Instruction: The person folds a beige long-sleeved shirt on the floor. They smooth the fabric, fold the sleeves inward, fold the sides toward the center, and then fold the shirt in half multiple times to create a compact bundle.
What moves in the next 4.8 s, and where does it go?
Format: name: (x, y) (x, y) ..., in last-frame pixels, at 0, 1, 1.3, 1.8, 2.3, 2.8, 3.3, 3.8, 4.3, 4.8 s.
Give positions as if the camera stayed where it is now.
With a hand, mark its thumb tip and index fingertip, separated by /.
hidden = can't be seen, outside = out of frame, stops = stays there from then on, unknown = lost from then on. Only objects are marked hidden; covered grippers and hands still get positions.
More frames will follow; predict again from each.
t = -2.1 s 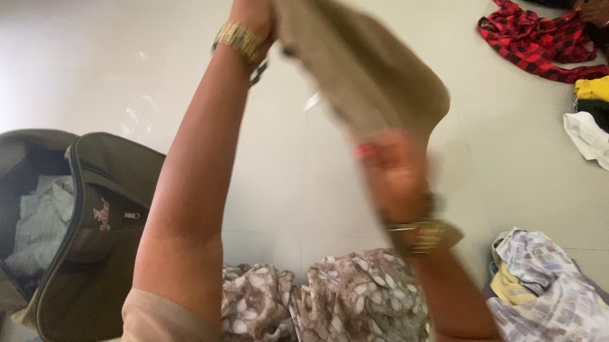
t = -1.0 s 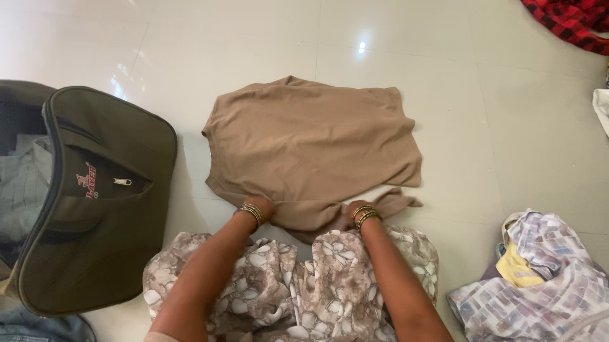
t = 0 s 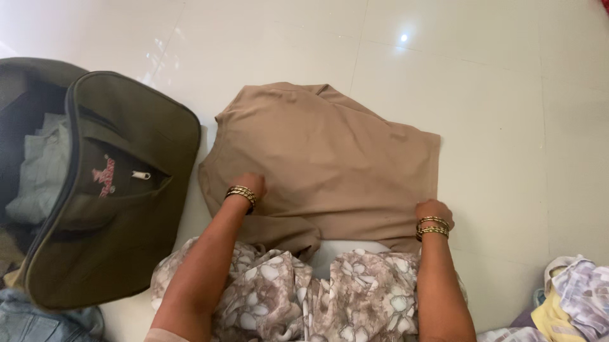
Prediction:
beige long-sleeved shirt: (319, 166) (338, 145) (333, 144) (331, 142) (329, 144) (327, 144) (333, 140) (341, 158) (331, 156) (332, 120)
left hand: (264, 187)/(260, 185) (283, 135)/(275, 122) (311, 212)/(313, 187) (258, 205)/(255, 204) (296, 205)/(285, 190) (281, 198)/(279, 190) (279, 173)/(268, 163) (220, 181)/(222, 177) (265, 192)/(268, 173) (283, 139)/(286, 117)
right hand: (417, 203)/(422, 211) (420, 172)/(431, 162) (420, 179)/(438, 163) (411, 218)/(432, 211) (413, 208)/(419, 212) (422, 199)/(426, 199) (476, 191)/(483, 192) (457, 247)/(473, 212) (410, 210)/(412, 194) (408, 147)/(411, 132)

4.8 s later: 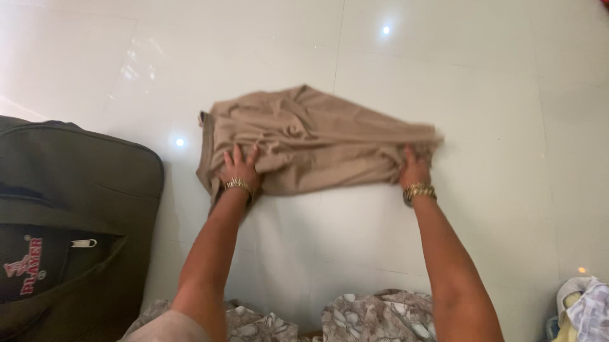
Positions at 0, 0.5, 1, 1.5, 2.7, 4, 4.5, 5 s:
beige long-sleeved shirt: (312, 143) (317, 154) (312, 192) (323, 186) (313, 198) (309, 192) (315, 192) (321, 190)
left hand: (255, 174)/(256, 147) (180, 213)/(186, 203) (203, 270)/(201, 251) (211, 253)/(205, 242) (327, 235)/(314, 222) (352, 220)/(349, 191) (327, 182)/(326, 163) (295, 159)/(285, 139)
right hand: (404, 166)/(407, 147) (466, 208)/(465, 201) (424, 258)/(425, 238) (413, 261)/(420, 243) (381, 236)/(388, 235) (397, 43)/(411, 24) (385, 164)/(401, 148) (367, 166)/(379, 146)

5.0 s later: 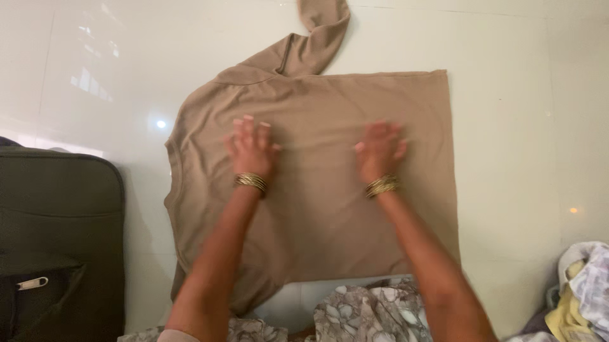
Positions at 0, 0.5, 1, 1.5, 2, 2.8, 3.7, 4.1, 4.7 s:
beige long-sleeved shirt: (309, 176) (303, 178) (322, 178) (326, 178) (321, 175) (321, 177) (304, 172) (307, 173) (321, 173)
left hand: (277, 144)/(263, 121) (284, 188)/(266, 163) (298, 203)/(288, 179) (240, 203)/(220, 183) (208, 204)/(185, 188) (261, 181)/(250, 160) (327, 193)/(317, 167) (326, 193)/(309, 167) (316, 229)/(299, 202)
right hand: (358, 144)/(372, 121) (391, 178)/(411, 161) (334, 204)/(341, 178) (297, 201)/(303, 176) (273, 189)/(286, 163) (268, 176)/(272, 152) (350, 185)/(362, 160) (416, 183)/(439, 166) (430, 207)/(449, 185)

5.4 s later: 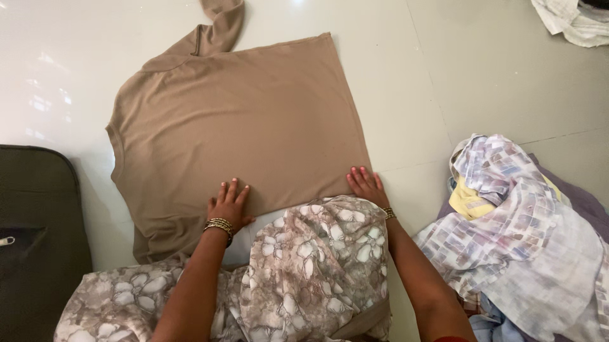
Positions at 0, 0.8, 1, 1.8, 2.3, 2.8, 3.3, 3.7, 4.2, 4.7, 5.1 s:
beige long-sleeved shirt: (238, 138) (250, 132) (246, 141) (240, 124) (233, 122) (240, 126) (241, 125) (238, 126) (238, 123) (240, 124) (250, 122)
left hand: (253, 221)/(246, 187) (200, 212)/(197, 206) (200, 231)/(198, 225) (164, 150)/(167, 150) (252, 171)/(247, 155) (280, 162)/(277, 147) (285, 169)/(276, 149) (284, 171)/(273, 151) (289, 158)/(280, 140) (294, 163)/(286, 141) (285, 168)/(275, 148)
right hand: (347, 197)/(350, 174) (380, 177)/(379, 176) (381, 192)/(381, 189) (357, 119)/(357, 116) (354, 150)/(364, 147) (291, 160)/(283, 143) (287, 165)/(289, 141) (343, 130)/(344, 121) (328, 137)/(326, 122) (310, 144)/(319, 124) (322, 139)/(332, 118)

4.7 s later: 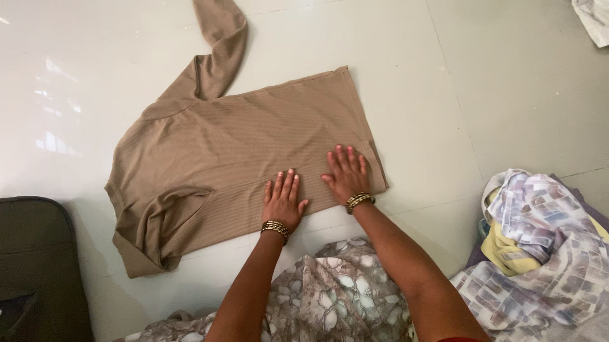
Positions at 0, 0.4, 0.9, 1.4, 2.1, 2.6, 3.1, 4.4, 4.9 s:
beige long-sleeved shirt: (245, 160) (256, 156) (248, 161) (245, 159) (254, 161) (238, 170) (252, 163) stops
left hand: (307, 200)/(296, 175) (297, 205)/(285, 183) (219, 217)/(204, 195) (198, 229)/(197, 207) (155, 241)/(152, 240) (68, 246)/(74, 241) (125, 218)/(121, 206) (132, 243)/(133, 241) (195, 214)/(186, 210)
right hand: (323, 175)/(331, 152) (336, 169)/(346, 146) (293, 191)/(302, 162) (283, 215)/(285, 185) (283, 225)/(292, 189) (284, 226)/(291, 188) (288, 224)/(296, 187) (289, 227)/(296, 188) (200, 245)/(187, 221)

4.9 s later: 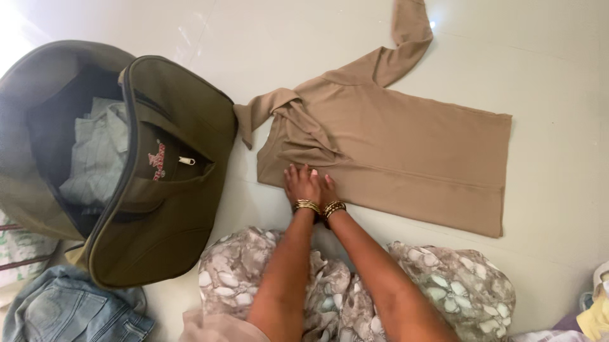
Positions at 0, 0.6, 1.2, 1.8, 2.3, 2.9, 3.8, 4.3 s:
beige long-sleeved shirt: (383, 154) (399, 157) (388, 151) (388, 149) (389, 150) (389, 168) (390, 167) (387, 175)
left hand: (316, 172)/(306, 166) (337, 174)/(322, 155) (368, 189)/(354, 166) (407, 202)/(401, 178) (362, 190)/(359, 167) (325, 206)/(311, 192) (255, 150)/(249, 143) (322, 135)/(319, 133)
right hand: (309, 198)/(309, 174) (346, 193)/(354, 171) (434, 199)/(448, 181) (434, 197)/(451, 181) (458, 192)/(473, 182) (416, 212)/(420, 199) (362, 229)/(363, 196) (357, 200)/(364, 158)

